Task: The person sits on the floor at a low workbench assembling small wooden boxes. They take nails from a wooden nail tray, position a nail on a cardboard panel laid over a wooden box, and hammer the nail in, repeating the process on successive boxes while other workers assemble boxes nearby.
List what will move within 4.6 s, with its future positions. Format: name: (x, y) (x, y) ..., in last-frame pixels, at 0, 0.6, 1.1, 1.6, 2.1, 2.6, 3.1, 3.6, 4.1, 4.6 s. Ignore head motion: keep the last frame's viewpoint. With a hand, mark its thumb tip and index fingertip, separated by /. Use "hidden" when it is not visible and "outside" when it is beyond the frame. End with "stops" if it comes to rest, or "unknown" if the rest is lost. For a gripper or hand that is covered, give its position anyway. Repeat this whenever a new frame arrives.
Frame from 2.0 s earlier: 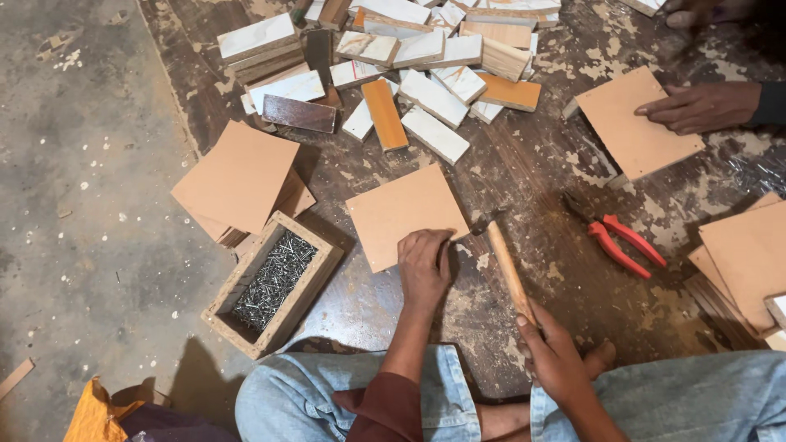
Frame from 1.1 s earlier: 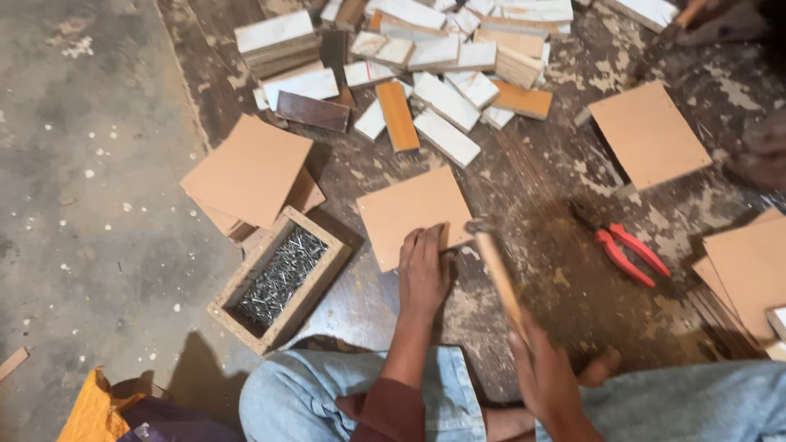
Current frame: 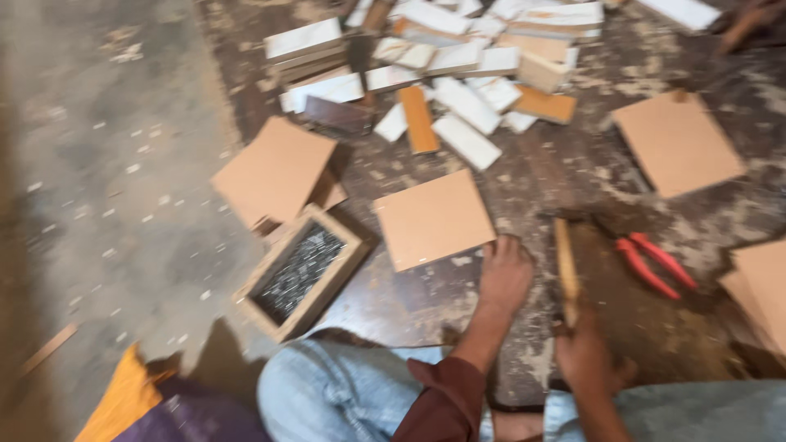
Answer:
wooden box with tan panel top: (434, 220) (434, 220) (561, 296) outside hidden hidden hidden hidden hidden hidden
tan cardboard panel: (278, 172) (278, 172) (278, 172) (278, 172) (278, 172) (283, 172) (285, 180) (288, 186) (284, 182) (272, 174)
white marble-patterned wood block: (467, 141) (467, 141) (467, 141) (467, 141) (467, 141) (467, 141) (467, 141) (475, 146) (446, 127) (490, 242)
left hand: (526, 259)/(521, 246) (337, 272)/(328, 264) (481, 313)/(481, 275) (560, 332)/(565, 311) (324, 216)/(304, 201) (293, 213)/(243, 208) (281, 215)/(242, 218) (275, 217)/(240, 223) (292, 205)/(237, 215) (269, 193)/(231, 191)
right hand: (558, 317)/(584, 285) (488, 236)/(501, 215) (620, 389)/(649, 348) outside (568, 337)/(572, 308) (596, 232)/(635, 204) (537, 226)/(576, 188) (481, 167)/(502, 153) (442, 155)/(468, 147) (506, 268)/(511, 229)

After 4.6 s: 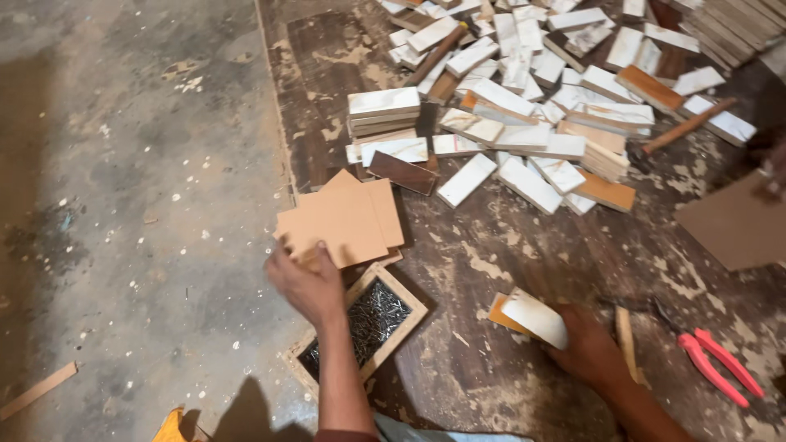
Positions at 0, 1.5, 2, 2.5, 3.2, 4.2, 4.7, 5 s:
tan cardboard panel: (333, 226) (333, 232) (333, 232) (333, 232) (333, 232) (328, 215) (506, 287) (514, 294)
white marble-patterned wood block: (536, 317) (554, 331) (543, 350) (524, 350) (507, 350) (509, 350) (509, 350) (507, 356)
orange-faced wood block: (507, 317) (548, 304) stops
left hand: (326, 245)/(288, 238) (535, 371)/(526, 316) (512, 353)/(516, 336) (495, 337)/(509, 344) (465, 361)/(466, 344) (286, 251)/(294, 240) (481, 333)/(482, 331) (478, 364)/(475, 338)
right hand: (547, 346)/(552, 305) (557, 349)/(552, 338) (594, 365)/(603, 337) (558, 367)/(551, 339) (543, 354)/(536, 331) (604, 329)/(602, 305) (551, 325)/(544, 301) (551, 335)/(548, 316)

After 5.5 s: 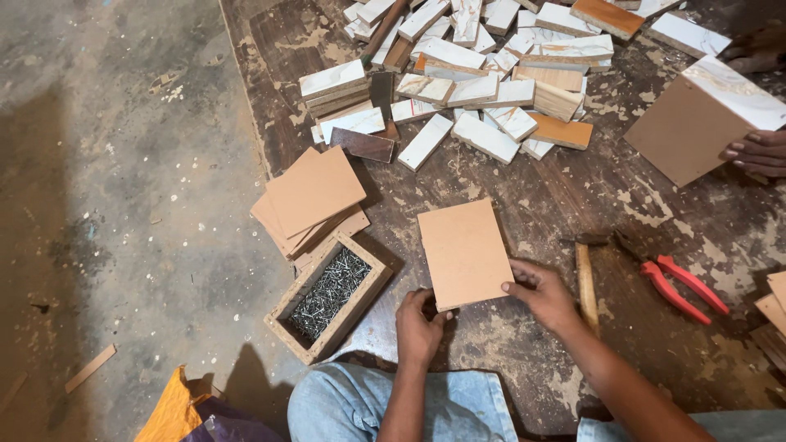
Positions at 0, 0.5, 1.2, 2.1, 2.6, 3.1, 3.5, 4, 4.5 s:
small steel nail: hidden hidden hidden hidden hidden (337, 269) (469, 268) (451, 263) hidden
left hand: (447, 314)/(437, 292) (437, 307)/(436, 291) (433, 306)/(434, 298) (341, 272)/(336, 269) (324, 268)/(322, 268) (337, 265)/(335, 263) (463, 271)/(465, 266) (450, 268)/(446, 262) (449, 268)/(438, 261)
right hand: (501, 285)/(501, 258) (509, 295)/(506, 268) (516, 297)/(502, 281) stops

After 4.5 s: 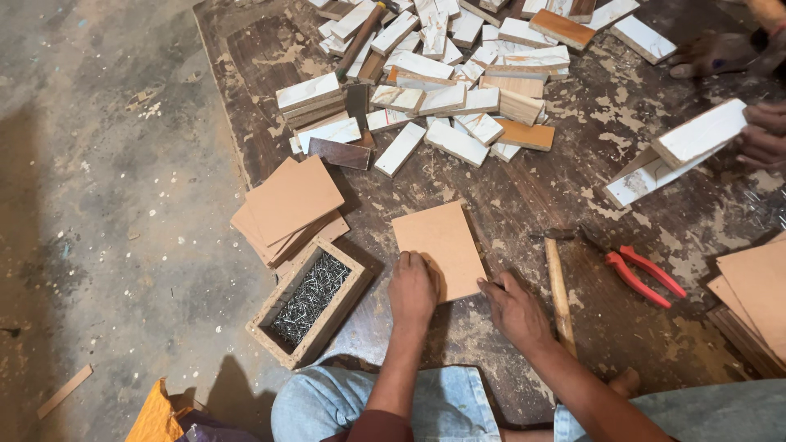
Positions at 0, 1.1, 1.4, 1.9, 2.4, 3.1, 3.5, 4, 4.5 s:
wooden-handled hammer: (559, 292) (559, 292) (559, 292) (559, 292) (559, 292) (559, 292) (559, 292) (559, 293) (529, 334)
left hand: (428, 270)/(417, 264) (474, 291)/(471, 282) (468, 297)/(460, 290) (467, 296)/(477, 284) (475, 297)/(484, 281) (479, 291)/(481, 283) (479, 290)/(473, 272) stops
right hand: (489, 295)/(479, 282) (489, 295)/(480, 283) (488, 296)/(478, 283) (489, 296)/(483, 288) (490, 297)/(488, 289) (491, 293)/(491, 289) (490, 293)/(489, 288) (545, 290)/(554, 282) (541, 395)/(542, 374)

